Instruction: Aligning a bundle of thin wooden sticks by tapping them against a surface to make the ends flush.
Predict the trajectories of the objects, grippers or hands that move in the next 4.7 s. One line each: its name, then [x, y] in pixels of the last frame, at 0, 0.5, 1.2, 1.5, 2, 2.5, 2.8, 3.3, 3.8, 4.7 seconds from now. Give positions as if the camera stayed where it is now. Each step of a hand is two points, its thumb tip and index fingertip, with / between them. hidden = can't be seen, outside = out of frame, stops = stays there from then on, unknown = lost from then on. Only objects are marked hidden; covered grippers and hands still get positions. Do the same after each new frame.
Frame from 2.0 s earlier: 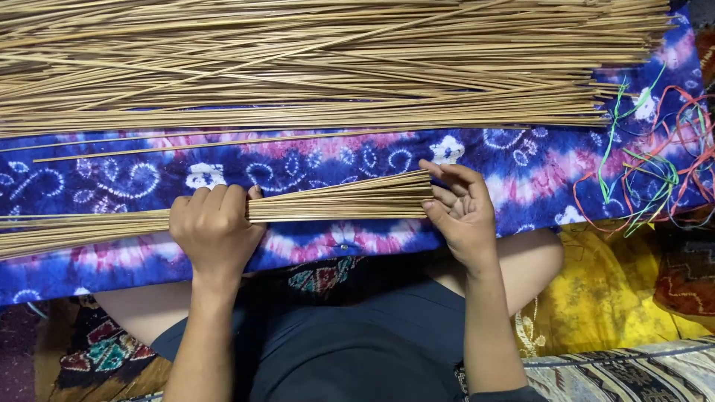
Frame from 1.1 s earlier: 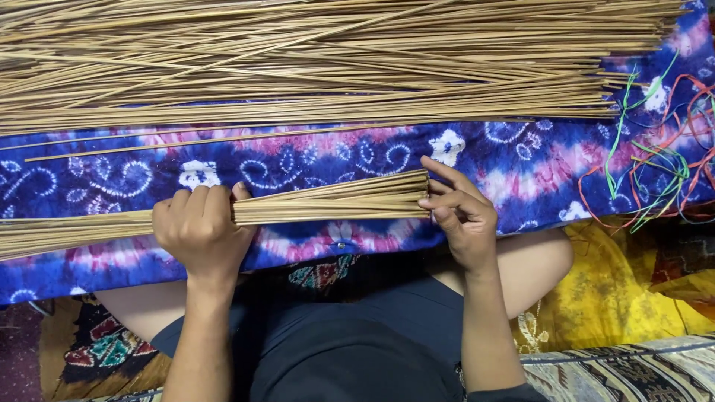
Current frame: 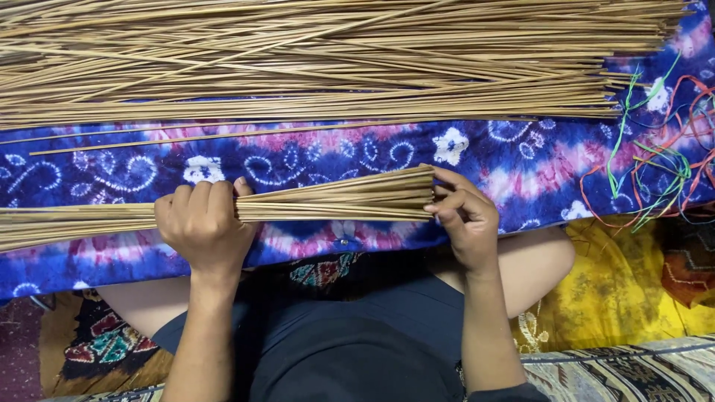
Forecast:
left hand: [231, 178]/[228, 197] [235, 179]/[231, 199] [236, 179]/[230, 201] [236, 179]/[231, 198] [242, 177]/[235, 205] [234, 195]/[235, 191] [248, 180]/[237, 212] [242, 178]/[234, 208] [244, 183]/[237, 207] [245, 186]/[234, 194]
right hand: [437, 207]/[429, 211] [427, 199]/[429, 209] [426, 198]/[437, 187] [425, 202]/[437, 204] [389, 233]/[385, 170] [428, 177]/[415, 185] [385, 225]/[413, 151] [422, 196]/[436, 140] [447, 178]/[431, 145] [432, 201]/[441, 148]

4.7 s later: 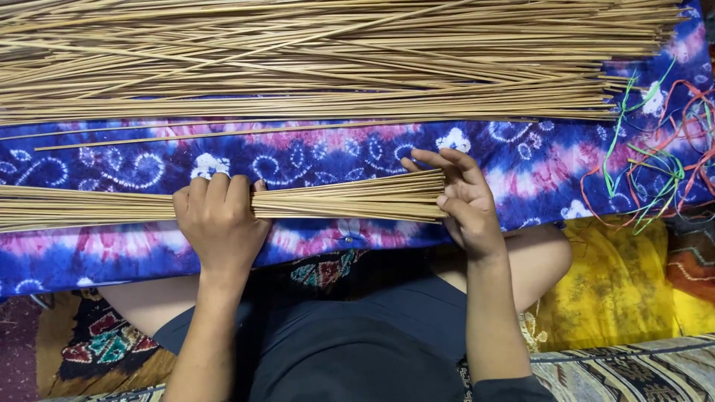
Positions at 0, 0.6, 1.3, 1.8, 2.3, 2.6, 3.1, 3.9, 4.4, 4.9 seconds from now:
bundle of thin wooden sticks: [223, 205] [217, 208] [219, 205] [219, 204] [219, 203] [223, 209] [227, 209] [218, 220] stops
left hand: [254, 184]/[243, 191] [256, 183]/[245, 204] [258, 183]/[247, 204] [259, 180]/[246, 201] [258, 179]/[247, 199] [269, 181]/[256, 207] [281, 182]/[271, 208] [258, 207]/[249, 219] [245, 209]/[238, 226] [258, 197]/[244, 223]
right hand: [436, 200]/[446, 149] [499, 163]/[434, 129] [425, 198]/[421, 200] [417, 215]/[416, 204] [476, 191]/[447, 166] [473, 168]/[408, 155] [410, 208]/[417, 200] [397, 215]/[404, 176] [511, 177]/[447, 148] [402, 248]/[409, 179]

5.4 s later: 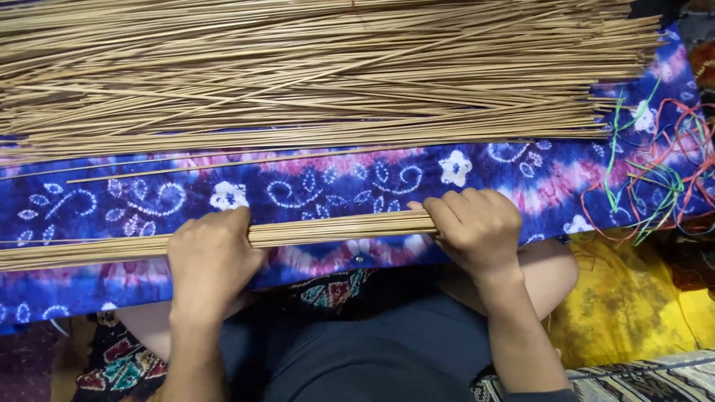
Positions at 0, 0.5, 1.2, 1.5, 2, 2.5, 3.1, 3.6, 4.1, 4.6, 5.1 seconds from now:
bundle of thin wooden sticks: [235, 237] [239, 240] [238, 229] [255, 239] [270, 244] [256, 240] [248, 240] [237, 240] [221, 248] [235, 253] [263, 238]
left hand: [249, 235]/[236, 239] [233, 226]/[225, 246] [236, 205]/[230, 231] [303, 221]/[299, 230] [295, 222]/[281, 246] [251, 219]/[244, 243] [266, 225]/[254, 242] [262, 212]/[253, 239] [264, 219]/[250, 246] [256, 230]/[244, 255] [254, 220]/[241, 243]
right hand: [436, 203]/[433, 210] [548, 187]/[477, 137] [543, 201]/[513, 166] [513, 180]/[518, 168] [544, 206]/[533, 178] [516, 193]/[439, 181] [505, 200]/[439, 171] [392, 248]/[396, 209] [397, 235]/[400, 219] [431, 220]/[420, 208] [534, 180]/[462, 157]

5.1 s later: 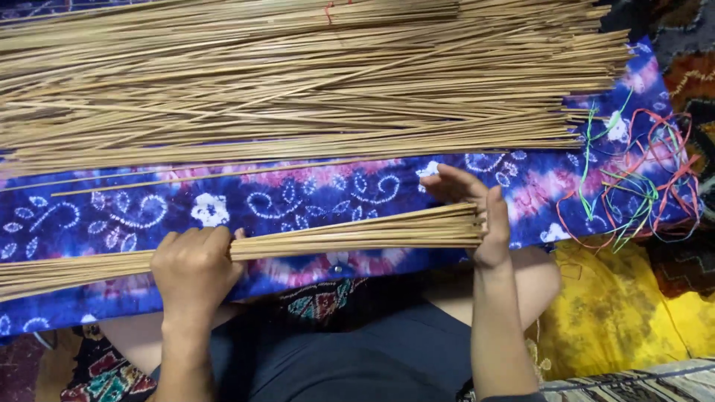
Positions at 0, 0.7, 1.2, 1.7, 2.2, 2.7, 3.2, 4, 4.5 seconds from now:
bundle of thin wooden sticks: [241, 249] [243, 233] [246, 248] [254, 246] [240, 252] [230, 239] [235, 256] stops
left hand: [236, 231]/[222, 254] [239, 216]/[230, 237] [262, 238]/[248, 248] [236, 226]/[226, 251] [218, 224]/[211, 260] [215, 219]/[204, 247] [257, 250]/[243, 249] [206, 226]/[194, 260] [211, 223]/[198, 260]
right hand: [505, 188]/[438, 167] [513, 207]/[496, 171] [520, 188]/[524, 188] [480, 190]/[432, 194] [549, 201]/[474, 178] [527, 199]/[501, 170] [504, 182]/[506, 200] [490, 201]/[419, 192] [453, 207]/[393, 190]

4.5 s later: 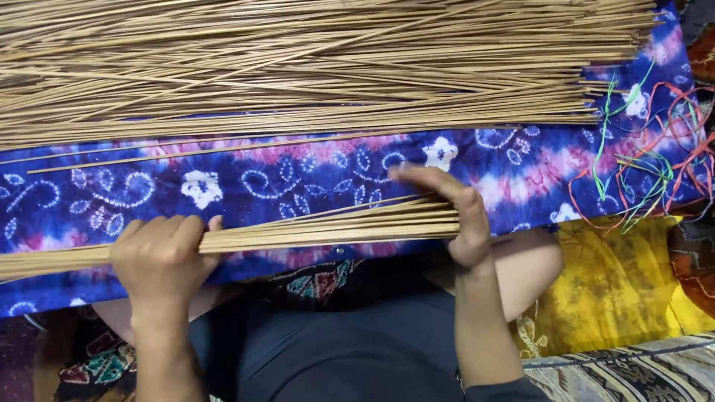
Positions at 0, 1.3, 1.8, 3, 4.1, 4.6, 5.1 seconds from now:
bundle of thin wooden sticks: [232, 240] [231, 240] [239, 236] [240, 240] [213, 247] [209, 246] [204, 243]
left hand: [205, 209]/[192, 249] [239, 251]/[224, 218] [229, 216]/[214, 238] [267, 224]/[254, 243] [242, 221]/[228, 248] [228, 227]/[216, 248] [237, 220]/[223, 244]
right hand: [467, 192]/[400, 174] [520, 188]/[526, 177] [503, 183]/[439, 176] [462, 203]/[420, 199] [536, 192]/[458, 148] [534, 191]/[450, 145] [348, 266]/[352, 204]

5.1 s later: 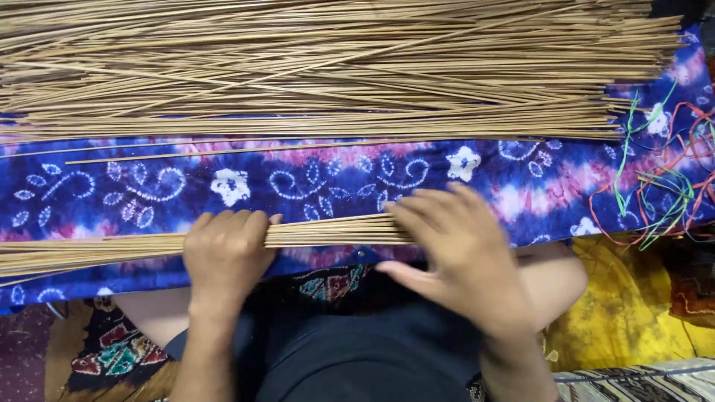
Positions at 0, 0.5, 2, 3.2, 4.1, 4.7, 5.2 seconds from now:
bundle of thin wooden sticks: [239, 238] [256, 232] [241, 228] [245, 231] [244, 203] stops
left hand: [270, 218]/[256, 240] [245, 214]/[229, 239] [270, 202]/[263, 226] [282, 202]/[275, 230] [286, 205]/[264, 195] stops
right hand: [380, 267]/[389, 207] [442, 232]/[437, 205] [432, 230]/[428, 203] [391, 243]/[383, 206] [432, 212]/[421, 192] [434, 215]/[418, 189] [432, 214]/[416, 185]

